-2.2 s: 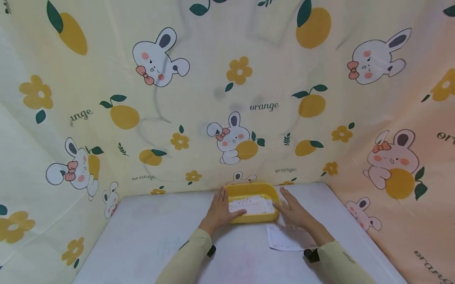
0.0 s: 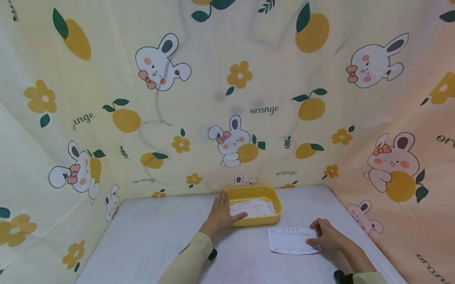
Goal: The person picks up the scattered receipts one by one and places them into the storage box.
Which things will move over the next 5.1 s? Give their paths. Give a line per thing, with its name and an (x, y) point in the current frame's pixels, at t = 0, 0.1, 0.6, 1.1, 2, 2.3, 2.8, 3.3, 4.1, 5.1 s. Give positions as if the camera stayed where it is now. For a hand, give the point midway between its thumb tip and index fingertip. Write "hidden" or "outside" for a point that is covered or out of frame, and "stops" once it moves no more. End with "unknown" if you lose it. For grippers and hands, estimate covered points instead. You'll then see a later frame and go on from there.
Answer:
white paper receipt: (293, 241) (293, 240) (293, 241) (292, 240) (293, 241) (291, 238) (288, 227) (288, 217) (274, 201) (259, 202)
right hand: (312, 234) (312, 234) (312, 233) (312, 234) (313, 235) (314, 229) (314, 222) (314, 210) (299, 197) (281, 193)

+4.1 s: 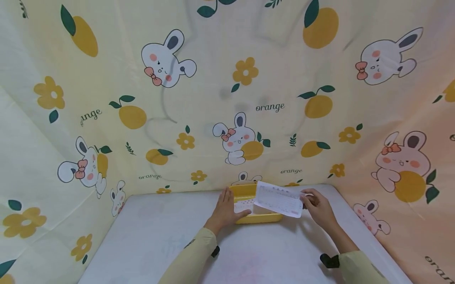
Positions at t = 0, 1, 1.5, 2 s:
white paper receipt: (279, 200) (263, 200) (259, 202) (256, 204)
right hand: (304, 196) (286, 192) (280, 193) (276, 194)

